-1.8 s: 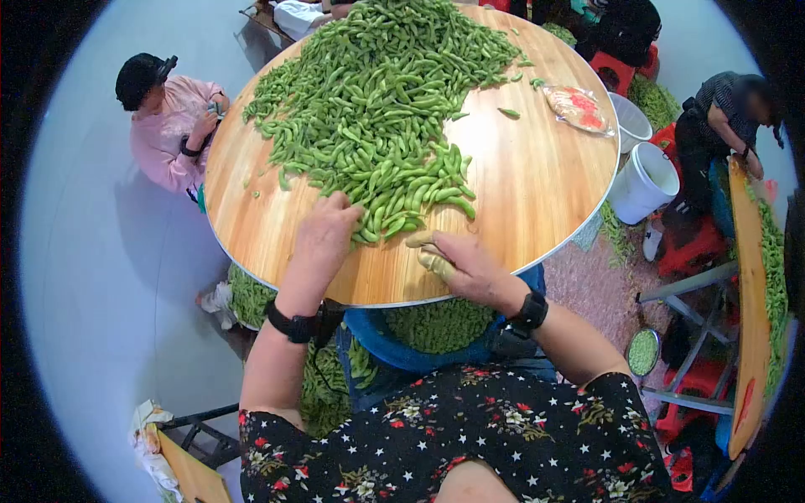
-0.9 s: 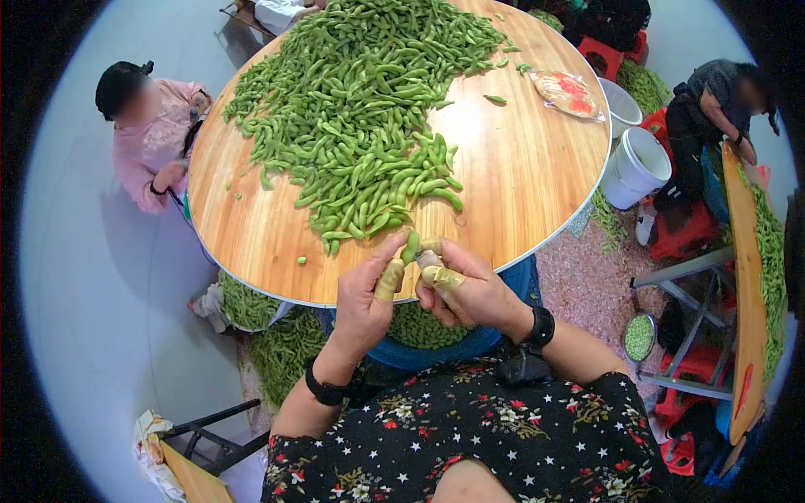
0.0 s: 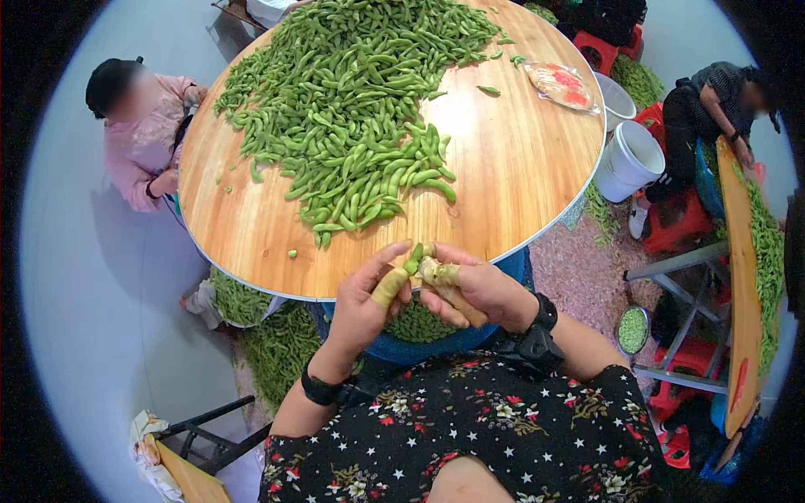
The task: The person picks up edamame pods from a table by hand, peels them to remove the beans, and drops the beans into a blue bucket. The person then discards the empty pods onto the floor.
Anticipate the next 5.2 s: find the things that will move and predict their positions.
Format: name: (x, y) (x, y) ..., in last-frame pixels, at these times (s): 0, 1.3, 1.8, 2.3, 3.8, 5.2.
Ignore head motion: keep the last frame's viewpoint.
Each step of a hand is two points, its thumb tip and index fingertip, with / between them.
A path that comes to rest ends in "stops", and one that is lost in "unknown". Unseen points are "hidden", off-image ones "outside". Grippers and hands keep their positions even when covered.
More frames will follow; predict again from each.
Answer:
small wooden-handled knife: (449, 292) (449, 269) (448, 273) (434, 281) (432, 276) (449, 296)
green edamame pod: (413, 260) (416, 266) (415, 271) (416, 284) hidden hidden
left hand: (401, 272)/(414, 253) (409, 276)/(411, 257) (415, 281)/(415, 267) (411, 301)/(411, 294) (378, 191)/(382, 180) (413, 286)/(422, 245)
right hand: (429, 266)/(413, 267) (441, 278)/(433, 266) (438, 291)/(436, 274) (428, 288)/(418, 272) (426, 283)/(411, 279) (431, 277)/(418, 276)

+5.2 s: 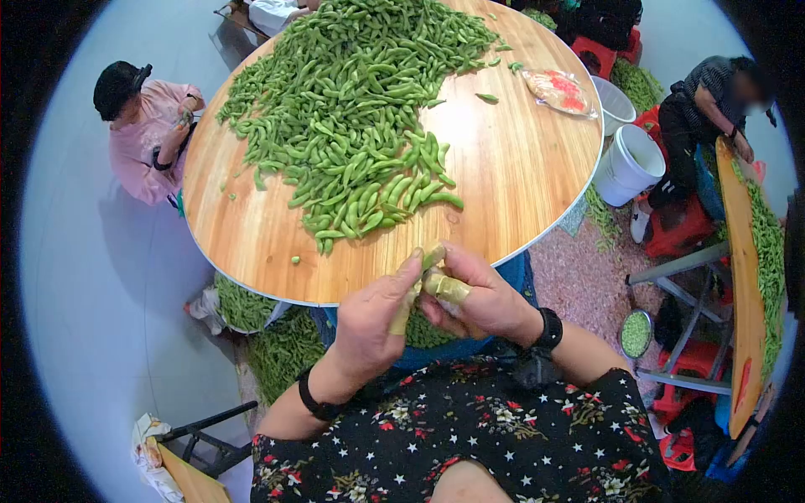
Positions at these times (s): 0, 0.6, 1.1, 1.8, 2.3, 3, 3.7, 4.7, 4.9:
small wooden-handled knife: (447, 299) (453, 315) (453, 316) (440, 285) (433, 299) (454, 281) (447, 279) (439, 250) (442, 251)
green edamame pod: (424, 267) (419, 277) (423, 278) (411, 287) (417, 314) (418, 287) (411, 316) hidden hidden
left hand: (411, 290)/(419, 250) (405, 295)/(413, 277) (415, 296)/(413, 278) (403, 301)/(402, 291) (413, 318)/(414, 303) (413, 305)/(414, 290) (415, 319)/(413, 299) (398, 184)/(400, 181) (394, 189)/(401, 181)
right hand: (429, 280)/(416, 280) (426, 285)/(414, 294) (430, 284)/(424, 293) (424, 300)/(433, 286) (427, 311)/(427, 296) (433, 292)/(430, 276) (427, 295)/(436, 300) (426, 255)/(412, 235) (437, 245)/(421, 220)

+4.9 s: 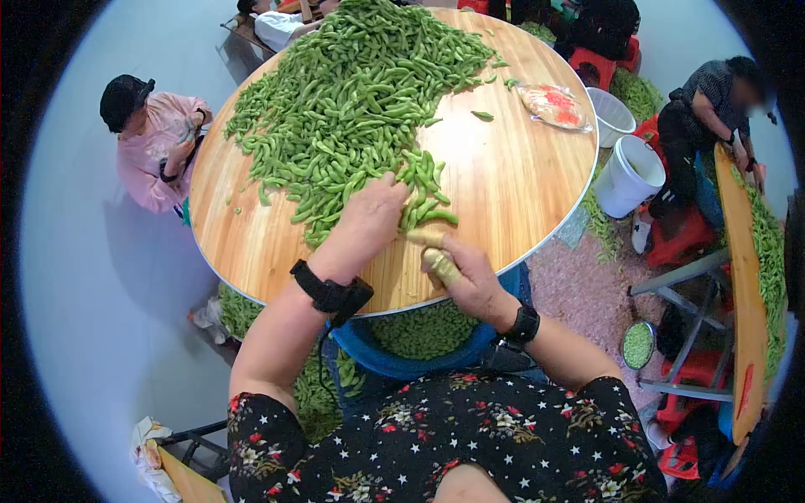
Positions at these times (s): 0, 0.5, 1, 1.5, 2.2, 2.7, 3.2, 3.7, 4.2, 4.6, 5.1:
small wooden-handled knife: (434, 265) (425, 247) (426, 260) (431, 272) (448, 324) (452, 318) (448, 313) (433, 276) (431, 279) (446, 286) (421, 314)
green edamame pod: hidden (381, 193) (406, 237) (417, 253) (414, 290) (420, 279) (418, 281) (412, 267) (420, 285) (412, 296) (394, 301)
left hand: (391, 206)/(397, 199) (388, 201)/(385, 185) (399, 261)/(398, 231) (396, 284)/(407, 246) (409, 312)/(405, 294) (412, 301)/(409, 290) (431, 299)/(410, 285) (398, 280)/(401, 267) (414, 299)/(414, 286) (413, 299)/(406, 289) (394, 292)/(401, 289)
right hand: (428, 260)/(414, 237) (420, 249)/(409, 247) (419, 257)/(405, 249) (424, 269)/(414, 266) (422, 291)/(419, 299) (427, 286)/(424, 294) (425, 282)/(417, 292) (419, 280)/(420, 276) (422, 289)/(426, 278) (434, 301)/(433, 291) (431, 324)/(417, 308)

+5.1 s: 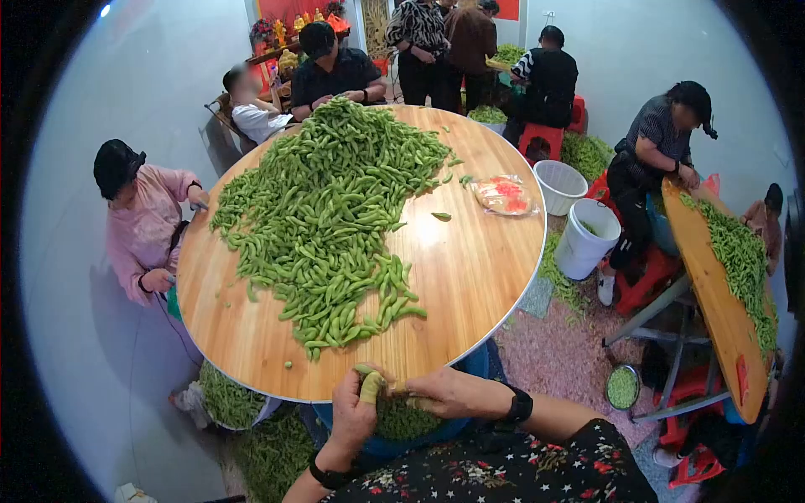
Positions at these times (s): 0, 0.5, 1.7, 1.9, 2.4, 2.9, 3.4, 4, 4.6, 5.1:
small wooden-handled knife: (402, 392) (414, 372) (421, 377) (420, 381) (417, 364) (414, 349) (410, 356) (413, 366) (425, 390) (407, 376)
green edamame pod: (379, 384) (388, 383) (402, 401) (402, 394) (338, 445) hidden hidden hidden hidden hidden
green edamame pod: hidden hidden hidden hidden hidden hidden (386, 336) (392, 345) (391, 368) (389, 364)
left hand: (378, 376)/(384, 373) (388, 386)/(388, 376) (394, 412)/(393, 402) (400, 422)/(394, 416) (339, 457)/(329, 442) (382, 286)/(375, 280) (381, 336)/(383, 325) (382, 358)/(386, 333) (381, 375)/(391, 359) (380, 374)/(382, 366)
right hand: (412, 400)/(399, 388) (403, 384)/(400, 370) (405, 393)/(414, 387) (408, 401)/(423, 397) (404, 409)/(397, 402) (407, 350)/(401, 352) (407, 351)/(393, 355) (404, 355)/(391, 352) (404, 367)/(393, 370) (396, 372)/(395, 380)

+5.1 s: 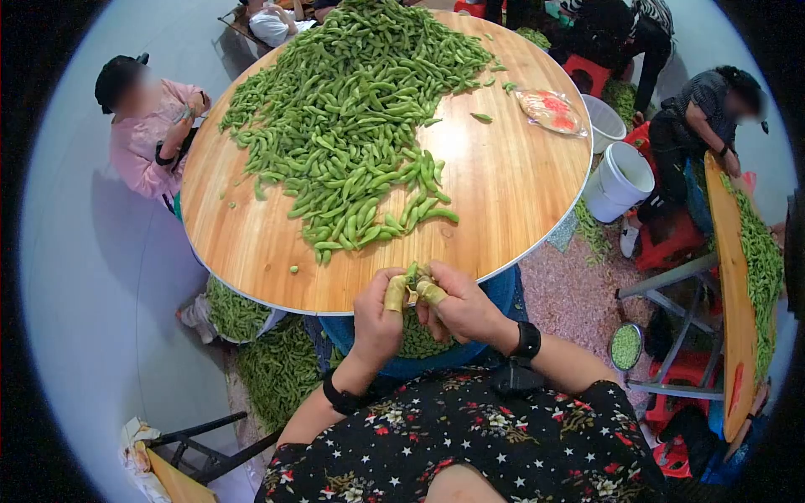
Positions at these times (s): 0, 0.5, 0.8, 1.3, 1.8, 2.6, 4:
small wooden-handled knife: (431, 290) (440, 270) (421, 278) (443, 283) (445, 305) (448, 277) (413, 280)
green edamame pod: (411, 274) (421, 279) (417, 289) (412, 290) (409, 284) (426, 298) hidden
left hand: (399, 286)/(402, 276) (404, 301)/(411, 273) (410, 312)/(415, 283) (425, 297)/(420, 281) (411, 295)/(415, 278) (416, 313)/(420, 301) (347, 254)/(335, 250)
right hand: (419, 285)/(417, 294) (424, 285)/(427, 263) (424, 292)/(419, 277) (423, 287)/(423, 283) (436, 314)/(436, 308) (432, 291)/(428, 286) (401, 302)/(400, 298)

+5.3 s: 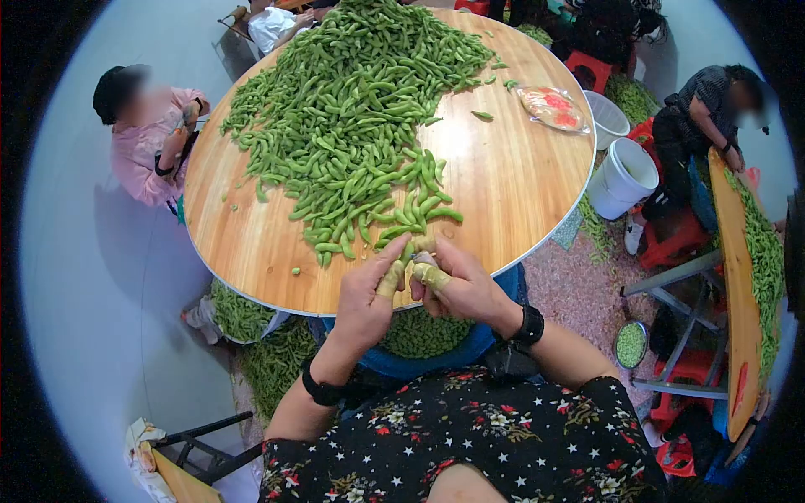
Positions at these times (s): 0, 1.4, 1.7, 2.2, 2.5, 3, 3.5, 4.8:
small wooden-handled knife: (426, 268) (437, 286) (423, 288) (427, 290) (439, 331) (442, 289) (452, 286) (445, 276)
green edamame pod: (407, 253) (417, 293) (416, 300) (407, 317) hidden hidden hidden hidden
green edamame pod: hidden (388, 254) (388, 254) (388, 254) (388, 254) (388, 254) (397, 253) (401, 271)
left hand: (396, 272)/(407, 236) (403, 315)/(411, 290) (410, 308)/(415, 291) (395, 328)/(401, 314) (306, 360)/(295, 356) (361, 332)/(358, 321) (387, 256)/(391, 242) (393, 278)/(398, 260)
right hand: (421, 261)/(409, 257) (424, 301)/(428, 280) (428, 302)/(419, 283) (432, 299)/(431, 286) (441, 334)/(430, 327) (434, 299)/(425, 291) (441, 283)/(428, 274) (436, 281)/(432, 271)

